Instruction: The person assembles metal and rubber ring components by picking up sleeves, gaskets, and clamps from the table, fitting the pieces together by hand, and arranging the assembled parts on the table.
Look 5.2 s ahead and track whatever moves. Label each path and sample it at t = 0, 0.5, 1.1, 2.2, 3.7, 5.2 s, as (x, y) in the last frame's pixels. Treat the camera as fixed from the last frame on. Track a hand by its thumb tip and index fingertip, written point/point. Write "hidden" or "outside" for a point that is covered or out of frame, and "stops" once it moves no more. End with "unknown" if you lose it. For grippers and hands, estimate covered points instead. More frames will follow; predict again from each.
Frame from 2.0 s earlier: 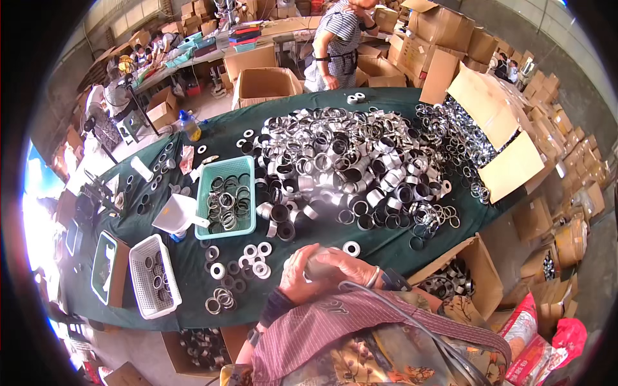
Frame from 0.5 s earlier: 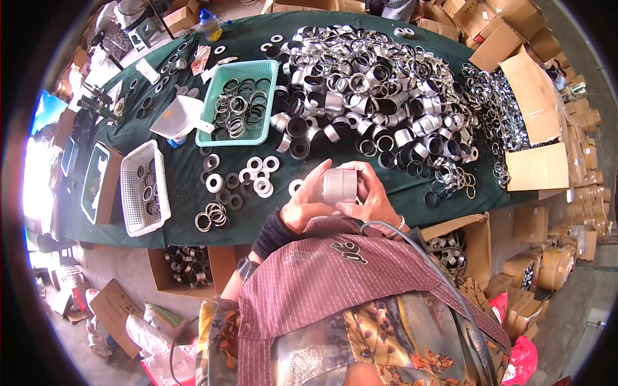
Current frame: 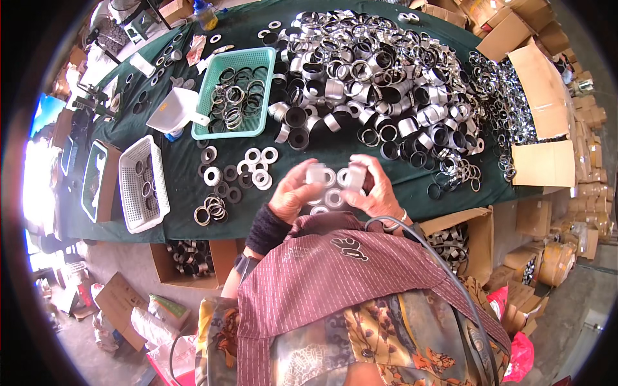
silver metal sleeve: (316, 175) (261, 210) (276, 201) stops
silver metal sleeve: (355, 178) (392, 185) (386, 192) stops
silver metal sleeve: hidden hidden (403, 130) (308, 168) (316, 186) (239, 219)
silver metal sleeve: hidden hidden (407, 138) (320, 164) (332, 183) (245, 211)
left hand: (317, 187)/(316, 162) (271, 217)/(249, 206) (266, 221)/(248, 212) (316, 167)/(317, 145) (323, 216)/(318, 155) (249, 222)/(251, 209)
right hand: (344, 197)/(353, 162) (382, 188)/(396, 184) (406, 125)/(402, 133) (324, 188)/(327, 164) (333, 182)/(329, 167) (315, 197)/(312, 171)

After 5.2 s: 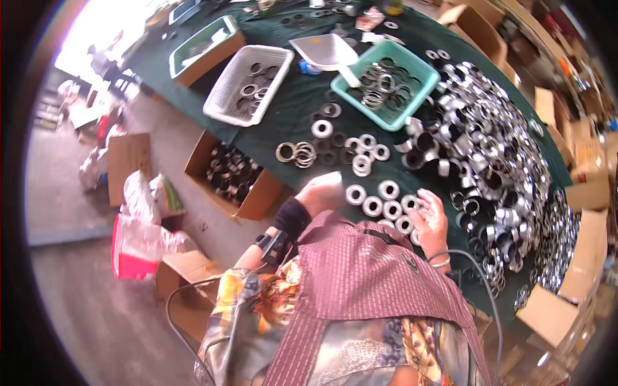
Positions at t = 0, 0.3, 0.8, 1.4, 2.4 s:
silver metal sleeve: (325, 181) (229, 179) (326, 193) (353, 176) (340, 192)
silver metal sleeve: (335, 179) (233, 191) hidden hidden hidden
left hand: (334, 191)/(340, 181) (226, 181)/(229, 183) (328, 209)/(326, 181) (350, 188)/(345, 169) (344, 204)/(340, 182)
right hand: (409, 213)/(420, 193) (400, 213)/(405, 199) (411, 222)/(416, 211) (469, 236)/(468, 223) (528, 351)/(527, 339)

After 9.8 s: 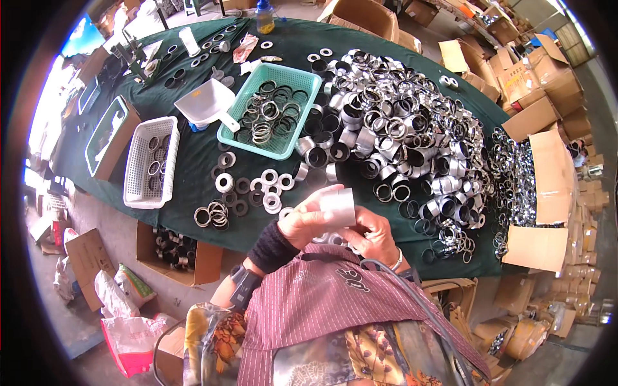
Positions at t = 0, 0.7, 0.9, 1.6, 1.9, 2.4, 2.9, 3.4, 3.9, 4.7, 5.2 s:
silver metal sleeve: (329, 209) (334, 229) (324, 237) (331, 238) (317, 225) (245, 241) (265, 231) (277, 226) stops
silver metal sleeve: (346, 207) (352, 232) (343, 242) (347, 241) (356, 236) (408, 244) (399, 248) stops
left hand: (330, 217)/(342, 187) (323, 241)/(337, 193) (321, 224)/(345, 212) (331, 261)/(347, 211) (316, 234)/(318, 206) (254, 246)/(235, 230) (268, 243)/(250, 219) (269, 236)/(255, 211) (254, 234)/(237, 215) (250, 230)/(241, 223) (245, 232)/(240, 230)
right hand: (343, 229)/(347, 222) (344, 248)/(356, 204) (336, 255)/(351, 210) (342, 255)/(356, 215) (352, 244)/(360, 215) (407, 242)/(413, 245) (388, 249)/(397, 251) (431, 253)/(437, 257) (454, 237)/(453, 254) (440, 244)/(445, 249) (449, 250)/(452, 249)

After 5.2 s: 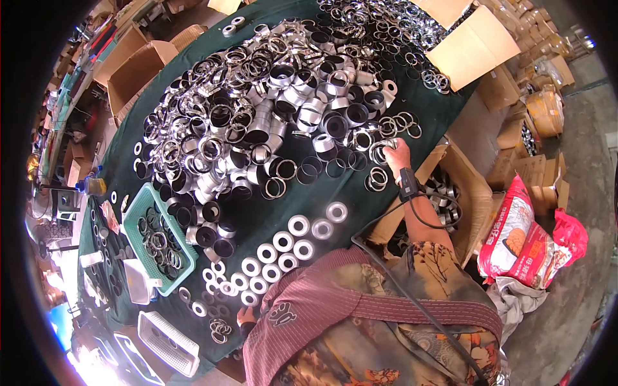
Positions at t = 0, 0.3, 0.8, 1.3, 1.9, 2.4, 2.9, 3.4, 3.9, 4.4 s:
stack of shiny metal rings: (385, 148) (368, 167) (262, 238) (242, 271) (236, 287) (249, 296) (259, 294) (264, 300) (265, 312) (262, 300)
left hand: (251, 308)/(248, 309) (242, 303)/(237, 301) (263, 257)/(273, 249) (251, 282)/(247, 275) (257, 300)/(253, 285) (280, 309)/(270, 296) (292, 312)/(283, 298) (294, 317)/(285, 303) (276, 328)/(278, 313) (285, 314)/(281, 302)
right hand: (386, 149)/(389, 145) (366, 171)/(368, 167) (266, 248)/(264, 232) (262, 279)/(255, 274) (273, 292)/(261, 285) (255, 321)/(236, 286) (255, 324)/(241, 295) (265, 328)/(240, 295) (280, 315)/(240, 313) (274, 332)/(249, 275)

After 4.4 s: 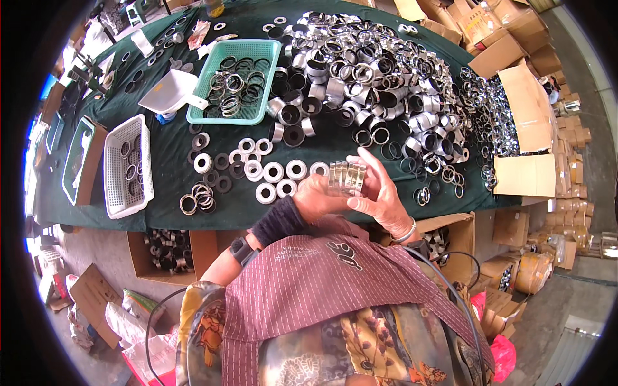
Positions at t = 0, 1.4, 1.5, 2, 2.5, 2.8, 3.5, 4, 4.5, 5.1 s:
stack of shiny metal rings: (347, 178) (342, 179) (342, 179) (352, 189) (359, 188) (367, 195) (360, 190) (348, 185) (335, 174) (339, 174)
left hand: (353, 205)/(360, 191) (347, 205)/(355, 191) (346, 206)/(355, 192) (359, 216)/(368, 199) (325, 178)/(347, 182) (279, 202)/(290, 179) (345, 182)/(354, 184) (351, 210)/(358, 201) (343, 186)/(347, 182) (349, 188)/(351, 183)
right hand: (354, 201)/(363, 151) (351, 207)/(363, 163) (352, 206)/(362, 164) (346, 205)/(356, 166) (348, 197)/(361, 168) (355, 206)/(369, 178) (347, 202)/(364, 168) (348, 214)/(365, 171) (363, 209)/(379, 172) (363, 208)/(370, 173)

